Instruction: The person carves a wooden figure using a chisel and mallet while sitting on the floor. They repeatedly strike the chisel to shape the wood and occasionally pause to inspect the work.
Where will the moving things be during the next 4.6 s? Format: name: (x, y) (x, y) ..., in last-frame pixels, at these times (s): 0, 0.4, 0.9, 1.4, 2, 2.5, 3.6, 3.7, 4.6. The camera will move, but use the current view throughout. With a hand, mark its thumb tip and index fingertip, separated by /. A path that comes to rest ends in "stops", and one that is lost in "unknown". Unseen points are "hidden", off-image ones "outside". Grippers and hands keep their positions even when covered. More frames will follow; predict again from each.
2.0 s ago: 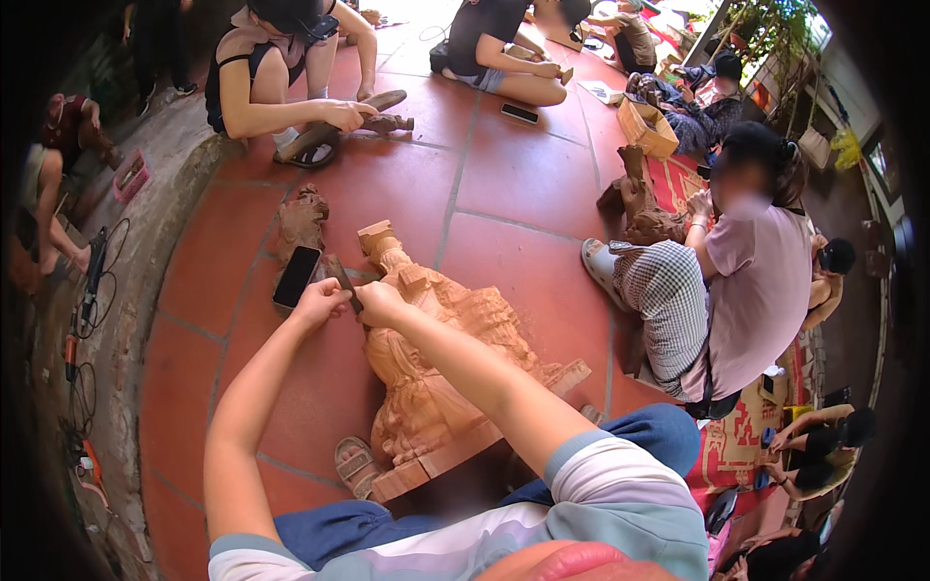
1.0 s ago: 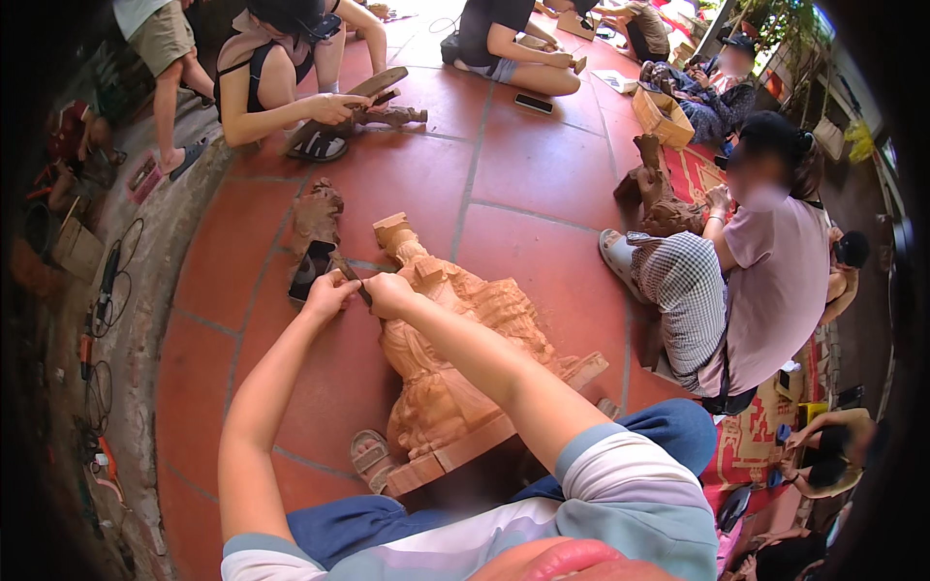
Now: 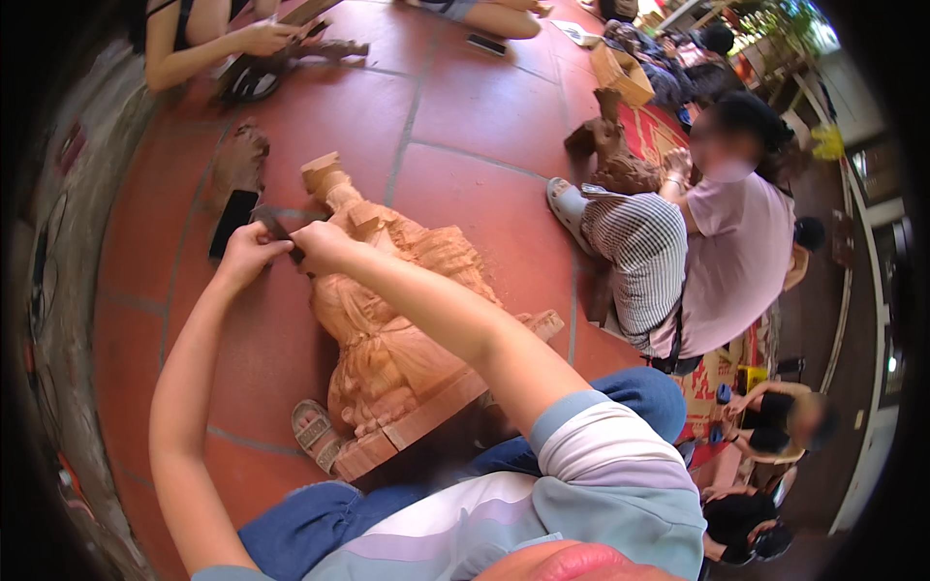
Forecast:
flat metal chisel: (282, 237) (311, 226) (291, 224) (286, 231) (285, 233) (299, 254) (339, 204) (372, 192) (395, 221)
left hand: (289, 241)/(285, 238) (310, 246)/(302, 243) (294, 249)/(291, 236) (296, 252)/(289, 245) (297, 255)/(293, 245) (301, 268)/(290, 264) (303, 234)/(301, 227) (307, 269)/(306, 243) (348, 386)/(353, 349)
right hand: (301, 274)/(300, 258) (330, 275)/(322, 256) (312, 267)/(310, 249) (312, 271)/(309, 248) (312, 277)/(312, 255) (321, 283)/(317, 261) (321, 242)/(321, 233) (345, 217)/(344, 209) (362, 227)/(362, 223)

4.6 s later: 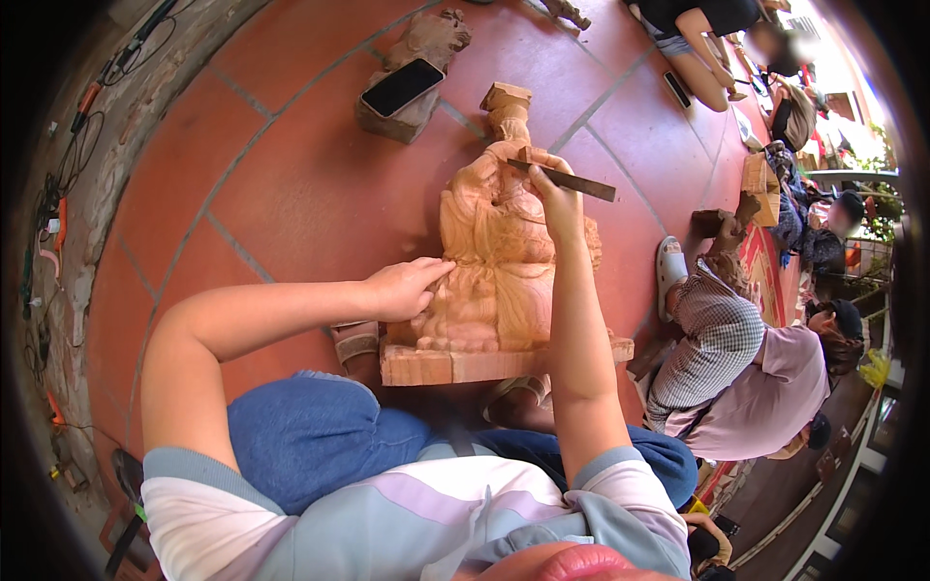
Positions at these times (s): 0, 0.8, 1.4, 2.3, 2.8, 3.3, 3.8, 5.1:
flat metal chisel: (562, 180) (506, 118) (495, 110) (502, 111) (516, 109) (529, 117) (536, 246) (536, 294)
black smartphone: (401, 87) (401, 87) (401, 87) (401, 87) (401, 87) (401, 87) (417, 81) (472, 182)
left hand: (425, 294)/(450, 264) (424, 301)/(446, 268) (422, 298)/(442, 257) (431, 305)/(442, 265) (432, 303)/(445, 263) (415, 122)/(396, 122) (413, 112)/(402, 61) (474, 198)/(480, 175)
right hand: (531, 166)/(531, 162) (484, 157)/(487, 150) (475, 144)/(484, 138) (478, 144)/(488, 138) (483, 144)/(487, 131) (501, 138)/(505, 134) (542, 278)/(538, 275) (540, 312)/(536, 307)

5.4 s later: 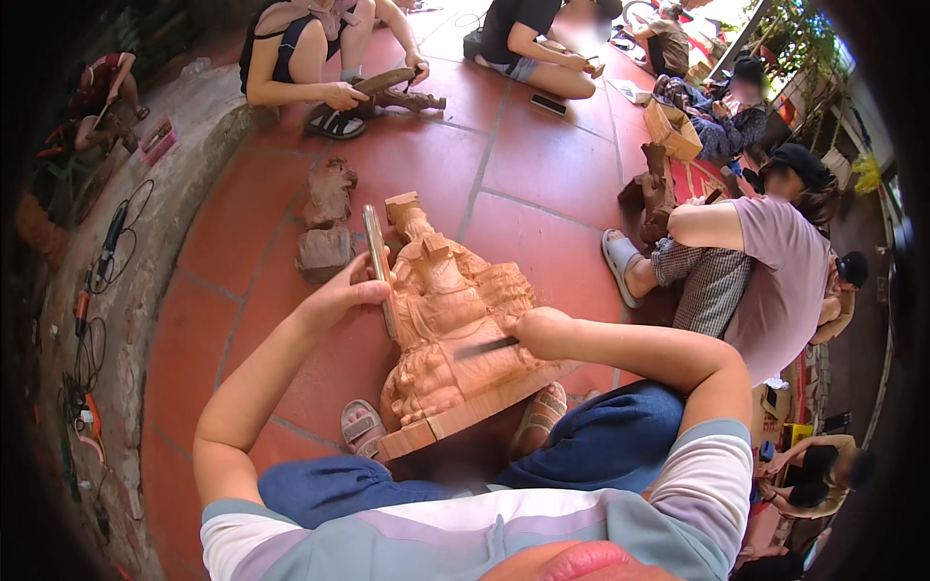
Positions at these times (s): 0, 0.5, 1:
flat metal chisel: (491, 346) (515, 266) (421, 261)
black smartphone: (381, 272) (383, 257) (355, 265)
left hand: (386, 288)/(387, 254) (375, 261)/(392, 249) (326, 244)/(358, 246)
right hand: (521, 347)/(515, 338) (503, 289)/(497, 286) (411, 257)/(398, 251)

